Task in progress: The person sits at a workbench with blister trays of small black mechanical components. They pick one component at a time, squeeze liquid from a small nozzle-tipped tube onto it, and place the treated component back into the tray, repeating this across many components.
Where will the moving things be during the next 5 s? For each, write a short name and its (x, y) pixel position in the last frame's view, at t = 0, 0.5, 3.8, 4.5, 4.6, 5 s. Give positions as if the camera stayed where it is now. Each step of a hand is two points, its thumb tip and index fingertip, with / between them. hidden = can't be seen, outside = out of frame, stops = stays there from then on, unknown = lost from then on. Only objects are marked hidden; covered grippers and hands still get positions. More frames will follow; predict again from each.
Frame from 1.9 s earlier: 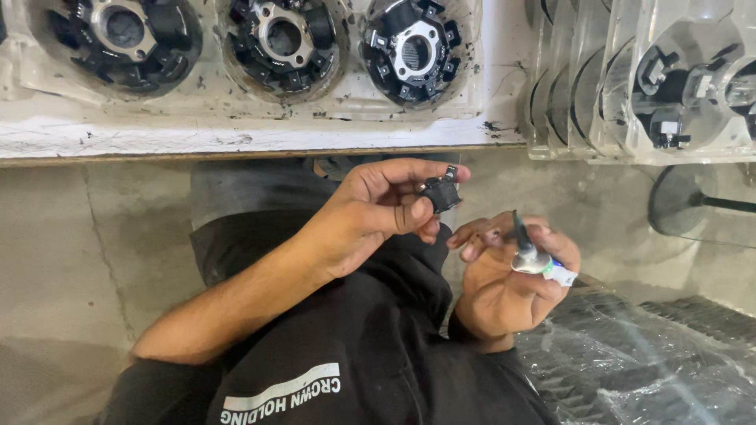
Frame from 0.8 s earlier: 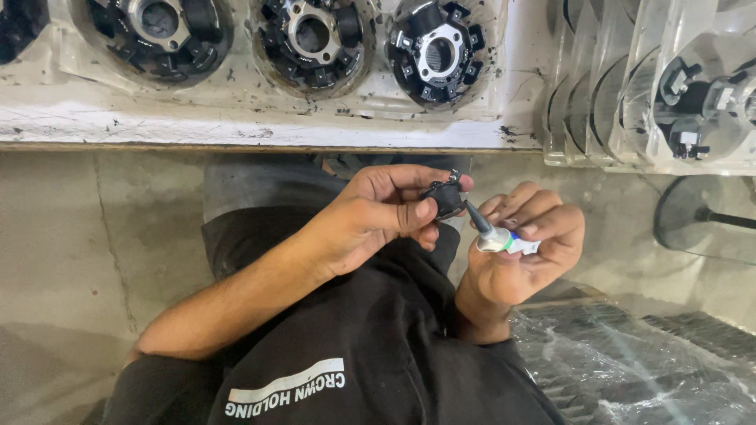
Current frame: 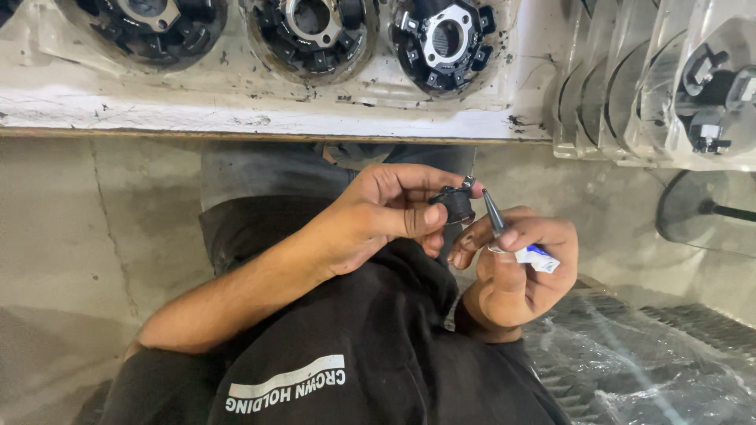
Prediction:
small glue tube with dark nozzle: (517, 246) (508, 254) (509, 231) (491, 249) (494, 260) (473, 265)
small black coil component: hidden hidden outside (405, 155) (406, 163) (393, 172)
left hand: (442, 212)/(471, 190) (444, 217)/(472, 206) outside (392, 174)/(412, 119) (386, 183)/(414, 132) (375, 193)/(406, 147)
right hand: (508, 250)/(514, 236) (495, 255)/(491, 248) (503, 235)/(501, 224) (480, 258)/(499, 236) (486, 265)/(506, 242) (468, 277)/(488, 249)

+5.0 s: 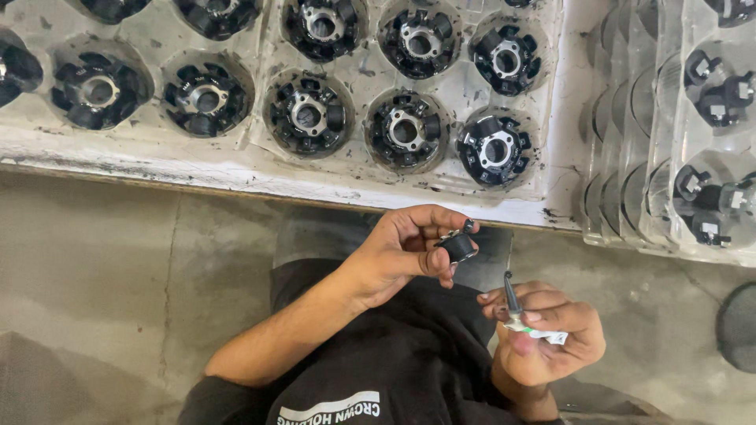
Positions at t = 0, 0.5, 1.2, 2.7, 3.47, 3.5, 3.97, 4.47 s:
small glue tube with dark nozzle: (524, 327) (508, 323) (503, 325) (524, 331) (507, 323) (507, 325) (504, 332) (501, 332)
small black coil component: (457, 244) (465, 277) (468, 288) (468, 251) (475, 265) stops
left hand: (445, 258)/(467, 228) (443, 281)/(479, 267) (450, 279)/(482, 281) (454, 271)/(478, 230) (462, 281)/(487, 242) (463, 282)/(488, 244) (469, 287)/(491, 243) (468, 289)/(486, 246)
right hand: (521, 336)/(536, 315) (504, 328)/(519, 312) (490, 336)/(513, 323) (511, 332)/(505, 325) (501, 324)/(487, 325) (502, 325)/(488, 326) (496, 332)/(489, 335) (493, 334)/(485, 335)

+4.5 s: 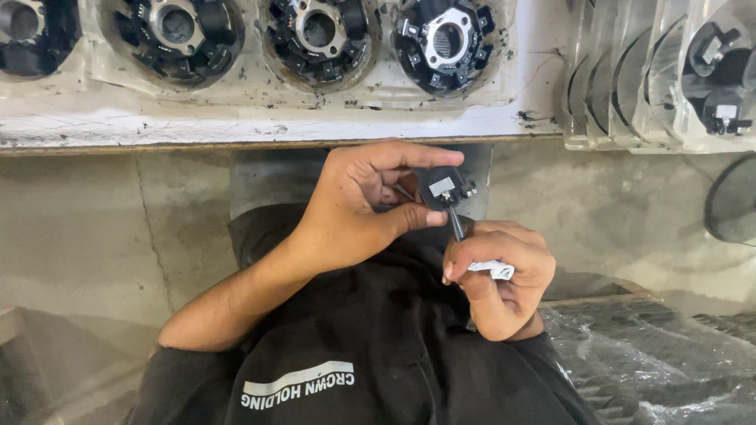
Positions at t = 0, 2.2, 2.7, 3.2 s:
small glue tube with dark nozzle: (475, 260) (516, 232) (476, 226) (468, 209)
right hand: (467, 263)/(457, 266) (510, 225)/(498, 225) (470, 228)/(460, 227) (460, 215)/(452, 199)

